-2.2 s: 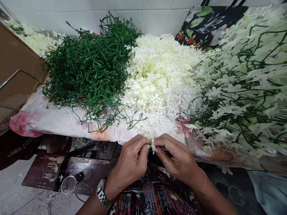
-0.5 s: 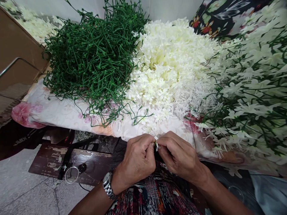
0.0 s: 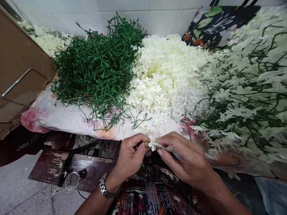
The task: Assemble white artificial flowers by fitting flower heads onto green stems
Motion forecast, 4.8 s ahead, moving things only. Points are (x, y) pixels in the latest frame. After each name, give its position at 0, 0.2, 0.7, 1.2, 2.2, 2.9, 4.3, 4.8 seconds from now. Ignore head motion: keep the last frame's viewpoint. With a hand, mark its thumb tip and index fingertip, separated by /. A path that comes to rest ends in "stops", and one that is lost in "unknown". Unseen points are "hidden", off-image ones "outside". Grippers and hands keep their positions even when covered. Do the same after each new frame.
green branched stem: (148, 144) (149, 147) (150, 146) (152, 145) (151, 130) (151, 138) (154, 142) (155, 135)
white flower head with stamens: (152, 146) (153, 149) (156, 145) (155, 145) (145, 139) (138, 134) (158, 118) (143, 115)
left hand: (149, 142)/(151, 149) (147, 145)/(153, 150) (150, 145)/(158, 149) (149, 142)/(153, 147) (151, 142)/(145, 141) (145, 136)/(142, 137) (147, 123)/(159, 115) (153, 114)/(154, 117)
right hand: (161, 149)/(157, 147) (160, 151)/(157, 151) (161, 144)/(159, 150) (161, 146)/(158, 147) (152, 150)/(149, 151) (170, 127)/(163, 126) (168, 122)/(164, 128) (172, 120)/(166, 126)

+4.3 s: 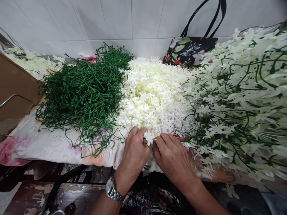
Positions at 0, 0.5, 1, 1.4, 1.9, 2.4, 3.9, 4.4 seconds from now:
green branched stem: (147, 167) (146, 161) (144, 163) (144, 165) (135, 170) (149, 169) (151, 173) (153, 177)
white flower head with stamens: (149, 138) (133, 139) (128, 145) (129, 153) (129, 160) (134, 152) (143, 176) (145, 179)
white flower head with stamens: hidden (152, 143) (150, 147) (149, 146) (151, 152) (154, 155) (155, 175) (156, 180)
left hand: (139, 145)/(150, 135) (143, 137)/(144, 140) (144, 139)/(142, 143) (144, 144)/(145, 149) (148, 152)/(149, 156) (151, 159)/(148, 157) (150, 169)/(154, 182) (150, 173)/(156, 187)
right hand: (159, 142)/(156, 149) (162, 142)/(157, 148) (158, 146)/(155, 155) (158, 148)/(155, 156) (158, 153)/(156, 156) (161, 154)/(160, 161) (162, 172)/(157, 178) (162, 175)/(159, 182)

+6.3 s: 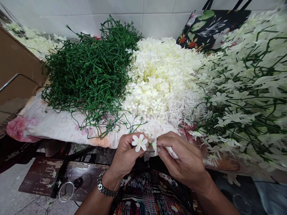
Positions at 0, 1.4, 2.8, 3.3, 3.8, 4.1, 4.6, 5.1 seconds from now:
white flower head with stamens: (139, 143) (144, 143) (141, 148) (139, 148) (139, 148) (140, 147) (140, 144) (143, 151)
white flower head with stamens: (155, 146) (153, 143) (156, 145) (154, 145) (152, 145) (151, 143) (152, 140) (152, 140)
left hand: (154, 143)/(152, 149) (151, 143)/(151, 151) (149, 146)/(155, 146) (149, 144)/(155, 147) (149, 144)/(147, 157) (147, 143)/(148, 154) (148, 141)/(151, 147) (145, 144)/(152, 144)
right hand: (160, 146)/(157, 150) (158, 142)/(154, 146) (161, 144)/(158, 149) (159, 144)/(155, 150) (156, 142)/(154, 148) (156, 142)/(153, 147) (156, 140)/(154, 144) (157, 139)/(155, 145)

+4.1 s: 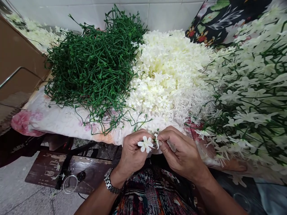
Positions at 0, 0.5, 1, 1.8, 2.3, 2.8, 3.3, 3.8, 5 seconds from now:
green branched stem: (153, 142) (154, 138) (155, 140) (152, 141) (151, 146) (150, 144) (150, 146) (151, 144) (170, 144)
white flower head with stamens: (146, 145) (145, 141) (148, 149) (144, 140) (137, 135) (139, 137) (141, 137) (142, 135) (153, 142)
white flower head with stamens: (157, 141) (158, 138) (157, 138) (154, 136) (153, 136) (152, 136) (153, 137) (153, 136) (176, 139)
left hand: (152, 141)/(154, 151) (153, 139)/(156, 144) (150, 141)/(158, 142) (151, 136)/(153, 143) (153, 134)/(149, 136) (151, 136)/(152, 138) (150, 138)/(151, 142) (149, 136)/(150, 141) (171, 142)/(171, 146)
right hand: (162, 140)/(159, 145) (162, 138)/(160, 142) (162, 137)/(160, 143) (159, 134)/(156, 140) (162, 136)/(157, 139) (159, 136)/(154, 141) (159, 136)/(155, 142) (159, 135)/(155, 142) (183, 140)/(177, 146)

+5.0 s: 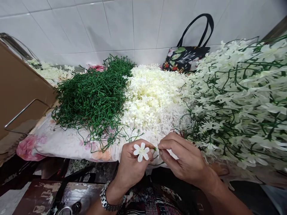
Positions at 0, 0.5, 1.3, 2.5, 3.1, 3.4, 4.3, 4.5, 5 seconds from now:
green branched stem: (154, 152) (154, 151) (151, 153) (149, 152) (146, 160) (148, 163) (146, 154) (146, 153) (144, 157)
white flower head with stamens: (142, 152) (143, 149) (143, 146) (142, 148) (129, 142) (132, 143) (137, 150) (137, 149) (133, 140)
white flower head with stamens: (158, 148) (157, 149) (152, 147) (150, 144) (139, 143) (144, 144) (148, 149) (148, 149) (143, 139)
left hand: (155, 151)/(155, 153) (154, 150)/(155, 152) (152, 148)/(151, 150) (149, 146)/(149, 151) (141, 144)/(135, 145) (143, 145)/(139, 150) (147, 150)/(146, 155) (146, 149)/(145, 156) (142, 141)/(138, 145)
right hand: (162, 148)/(158, 153) (161, 146)/(158, 151) (157, 144)/(153, 149) (154, 143)/(152, 148) (158, 145)/(155, 141) (156, 146)/(153, 144) (151, 146)/(150, 151) (150, 146)/(149, 151) (155, 143)/(151, 139)

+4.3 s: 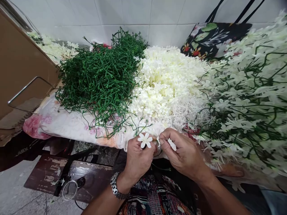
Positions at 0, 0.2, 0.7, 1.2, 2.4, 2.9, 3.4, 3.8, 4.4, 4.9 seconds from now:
green branched stem: (156, 146) (155, 145) (154, 149) (158, 152) (150, 151) (151, 148) (149, 147) (148, 147) (147, 134) (146, 135)
white flower head with stamens: (145, 140) (144, 140) (143, 130) (132, 146) (132, 139) (132, 139) (132, 140) (132, 141) (135, 140) (135, 146)
white flower head with stamens: (158, 142) (158, 141) (154, 130) (142, 149) (140, 142) (141, 140) (141, 142) (141, 143) (144, 143) (144, 146)
left hand: (156, 142)/(156, 147) (155, 141)/(154, 148) (154, 133)/(147, 136) (154, 150)/(147, 145) (143, 144)/(146, 139) (142, 141)/(147, 137) (143, 140)/(145, 140) (142, 142)/(146, 140) (147, 137)/(149, 138) (150, 136)/(152, 138)
right hand: (162, 138)/(160, 143) (161, 138)/(159, 143) (168, 136)/(164, 131) (163, 142)/(158, 144) (173, 134)/(174, 141) (171, 133)/(171, 141) (158, 130)/(157, 136) (157, 130)/(154, 134) (163, 132)/(160, 138) (164, 135)/(157, 136)

